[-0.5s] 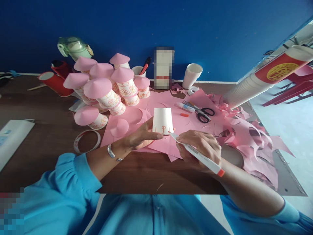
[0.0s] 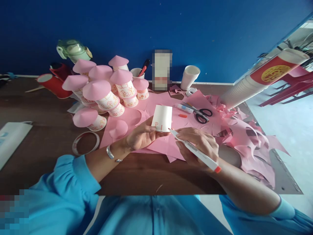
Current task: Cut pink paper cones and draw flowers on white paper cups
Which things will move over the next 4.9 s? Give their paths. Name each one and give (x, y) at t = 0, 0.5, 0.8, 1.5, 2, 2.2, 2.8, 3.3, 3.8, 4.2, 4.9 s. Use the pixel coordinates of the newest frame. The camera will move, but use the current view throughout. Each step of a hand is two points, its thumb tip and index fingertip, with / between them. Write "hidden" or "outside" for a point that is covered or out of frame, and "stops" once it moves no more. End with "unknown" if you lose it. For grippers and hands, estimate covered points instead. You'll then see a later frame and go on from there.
white paper cup with red flower drawings: (162, 118) (162, 119) (161, 120) (161, 121) (160, 122) (160, 122) (160, 121) (165, 124) (163, 123) stops
white marker with red end: (195, 151) (191, 153) (192, 152) (187, 156) (193, 153) (193, 154) (192, 154) stops
left hand: (158, 129)/(166, 116) (159, 131)/(167, 115) (165, 135)/(171, 119) (166, 138)/(170, 116) (163, 135)/(167, 127) (160, 136)/(169, 128) (165, 137)/(167, 127) (165, 140)/(169, 125) (165, 139)/(167, 130) stops
right hand: (178, 140)/(176, 138) (174, 142)/(171, 140) (174, 142)/(172, 140) (170, 146)/(168, 144) (175, 142)/(174, 141) (175, 143)/(174, 143) (174, 144)/(172, 143) (174, 142)/(173, 142) (174, 142)/(173, 142) (174, 142)/(172, 142) (173, 142)/(169, 141)

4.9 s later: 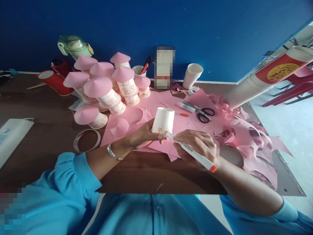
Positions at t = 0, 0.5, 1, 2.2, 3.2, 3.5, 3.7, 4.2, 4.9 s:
left hand: (167, 138)/(169, 130) (167, 138)/(169, 128) (161, 128)/(169, 121) (168, 140)/(165, 132) (167, 141)/(164, 132) (167, 142)/(166, 131) (168, 142)/(168, 132) (167, 144)/(169, 131) (167, 141)/(167, 131)
right hand: (175, 142)/(171, 140) (176, 141)/(174, 142) (179, 140)/(177, 138) (174, 143)/(174, 143) (176, 143)/(174, 143) (175, 144)/(172, 143) (174, 144)/(171, 143) (175, 142)/(172, 140) (176, 141)/(174, 142)

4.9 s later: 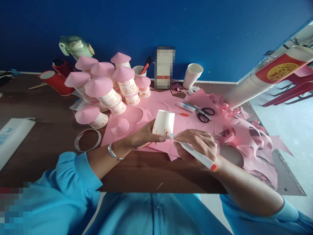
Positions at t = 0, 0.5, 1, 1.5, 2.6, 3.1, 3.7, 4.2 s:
left hand: (168, 140)/(167, 130) (169, 142)/(169, 132) (167, 140)/(168, 132) (167, 140)/(166, 132) (167, 140)/(166, 130) (166, 139)/(168, 129) (166, 135)/(171, 125) (168, 140)/(172, 125)
right hand: (176, 141)/(174, 141) (178, 139)/(175, 139) (178, 139)/(175, 141) (178, 139)/(175, 140) (176, 141)/(175, 143) (180, 141)/(177, 140) (179, 139)/(177, 136) (174, 141)/(174, 138)

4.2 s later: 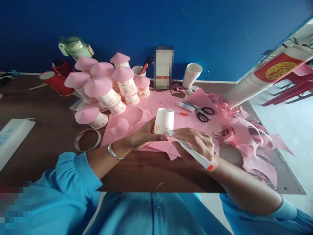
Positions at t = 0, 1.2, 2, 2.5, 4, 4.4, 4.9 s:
white marker with red end: (191, 151) (198, 149) (193, 152) (192, 151) (194, 152) (192, 152) (192, 151)
left hand: (168, 140)/(171, 125) (163, 133)/(167, 124) (165, 136)/(168, 130) (167, 136)/(168, 131) stops
right hand: (174, 140)/(173, 137) (180, 137)/(178, 137) (177, 140)/(174, 141) (176, 141)/(172, 141) (176, 140)/(174, 141) (175, 140)/(173, 141) (173, 140)/(172, 140)

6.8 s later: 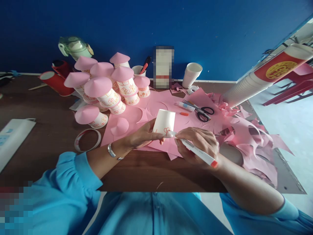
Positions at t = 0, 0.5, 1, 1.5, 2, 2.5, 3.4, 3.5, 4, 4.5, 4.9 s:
white marker with red end: (194, 149) (193, 149) (192, 150) (192, 151) (204, 146) (194, 139) (203, 140) (205, 141) (194, 148) (195, 152) (194, 151)
left hand: (168, 137)/(169, 130) (168, 137)/(169, 130) (168, 136)/(169, 131) (168, 137)/(169, 131) (165, 134)/(167, 124) (164, 132)/(170, 123) (164, 134)/(169, 123) (163, 134)/(169, 124) (162, 134)/(166, 126) (167, 136)/(169, 127) (167, 136)/(168, 124)
right hand: (178, 137)/(175, 138) (177, 137)/(176, 139) (177, 137)/(175, 140) (175, 139)/(175, 142) (183, 137)/(183, 132) (179, 133)/(177, 126) (184, 136)/(184, 127) (184, 136)/(184, 129) (176, 138)/(176, 140) stops

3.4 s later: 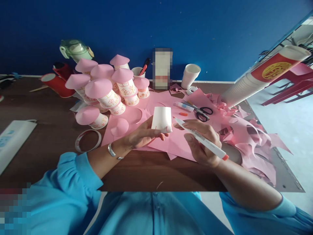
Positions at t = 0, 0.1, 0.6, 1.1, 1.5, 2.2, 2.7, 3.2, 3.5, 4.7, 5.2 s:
white marker with red end: (201, 139) (203, 140) (192, 147) (194, 151) (193, 150) (193, 147) (192, 148) (191, 148) (192, 147) (191, 150) (192, 147)
left hand: (163, 134)/(168, 123) (162, 134)/(168, 124) (161, 134)/(165, 126) (166, 136)/(168, 127) (166, 136)/(168, 124) (163, 137)/(166, 131) stops
right hand: (183, 135)/(183, 127) (183, 135)/(183, 129) (175, 138)/(175, 139) (176, 139)/(175, 140) (175, 138)/(174, 141) (177, 136)/(176, 138) (175, 138)/(174, 140) (175, 138)/(172, 138) (176, 137)/(175, 138) (175, 139)/(172, 140) (176, 137)/(175, 139)

